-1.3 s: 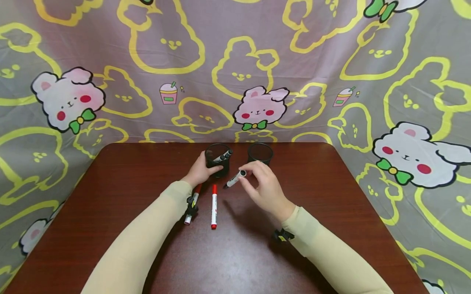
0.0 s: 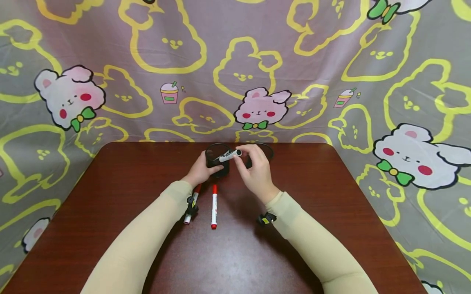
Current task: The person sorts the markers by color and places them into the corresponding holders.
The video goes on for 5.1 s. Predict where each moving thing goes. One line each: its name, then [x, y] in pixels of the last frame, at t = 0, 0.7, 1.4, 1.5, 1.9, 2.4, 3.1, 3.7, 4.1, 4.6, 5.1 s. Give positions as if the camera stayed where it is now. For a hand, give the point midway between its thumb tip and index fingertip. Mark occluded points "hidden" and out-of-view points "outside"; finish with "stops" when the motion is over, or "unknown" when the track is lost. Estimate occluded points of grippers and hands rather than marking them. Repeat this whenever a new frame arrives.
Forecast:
black-capped white marker: [229, 156] [226, 155] [224, 155] [224, 155] [222, 155] [219, 155] stops
right hand: [234, 152] [231, 151] [226, 151] [226, 151] [223, 151] [221, 151] [218, 153] [217, 155] [217, 156] [219, 157] [221, 156]

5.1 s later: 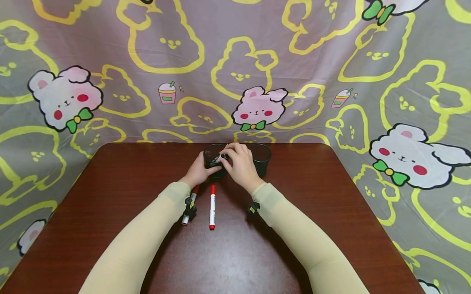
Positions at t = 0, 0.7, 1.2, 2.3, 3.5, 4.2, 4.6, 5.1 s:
left hand: [216, 159] [215, 159] [215, 159] [214, 162] [201, 159] [208, 173] [213, 184] [217, 195]
right hand: [220, 157] [222, 156] [224, 154] [232, 164] [253, 170] [263, 174] [267, 164] [267, 155]

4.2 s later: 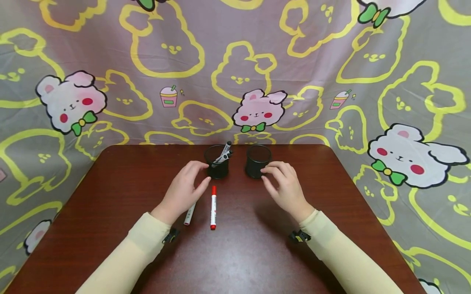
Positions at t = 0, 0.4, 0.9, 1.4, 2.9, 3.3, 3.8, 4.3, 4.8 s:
left hand: [209, 173] [213, 184] [217, 195] [215, 197] [216, 212] [212, 221] [212, 226] stops
right hand: [262, 174] [266, 165] [267, 156] [265, 154] [259, 158] stops

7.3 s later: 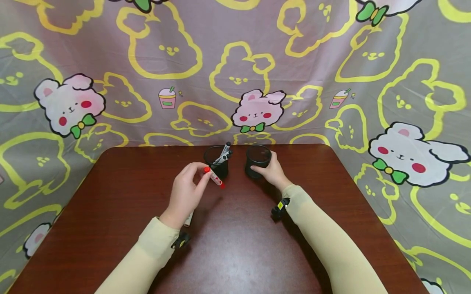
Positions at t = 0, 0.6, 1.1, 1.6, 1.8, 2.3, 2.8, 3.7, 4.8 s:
red-capped white marker with printed label: [215, 177] [224, 158] [234, 151] [239, 149] [241, 149] [244, 150] [251, 153] [254, 158] [256, 161]
left hand: [209, 172] [215, 152] [224, 144] [231, 142] [233, 142] [239, 144] [249, 147] [257, 155] [258, 158]

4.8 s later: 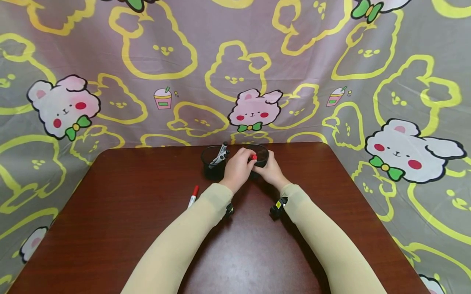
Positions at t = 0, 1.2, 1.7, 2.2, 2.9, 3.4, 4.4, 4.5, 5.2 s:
left hand: [255, 158] [248, 153] [241, 148] [228, 144] [213, 151] [208, 161] [197, 188] [196, 189] [193, 203]

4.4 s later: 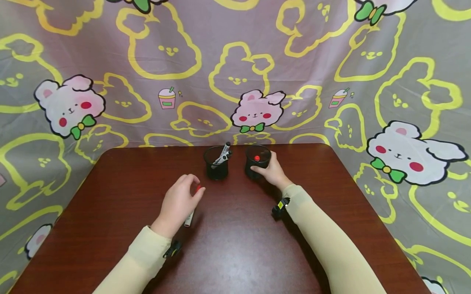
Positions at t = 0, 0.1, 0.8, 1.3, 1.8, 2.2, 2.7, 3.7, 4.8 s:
red-capped white marker: [191, 215] [191, 215] [191, 215] [191, 215] [195, 205] [195, 205] [195, 204] [191, 195] [194, 191]
left hand: [200, 187] [200, 188] [196, 202] [192, 214] [191, 218] [189, 219] [186, 219] [182, 204] [183, 195]

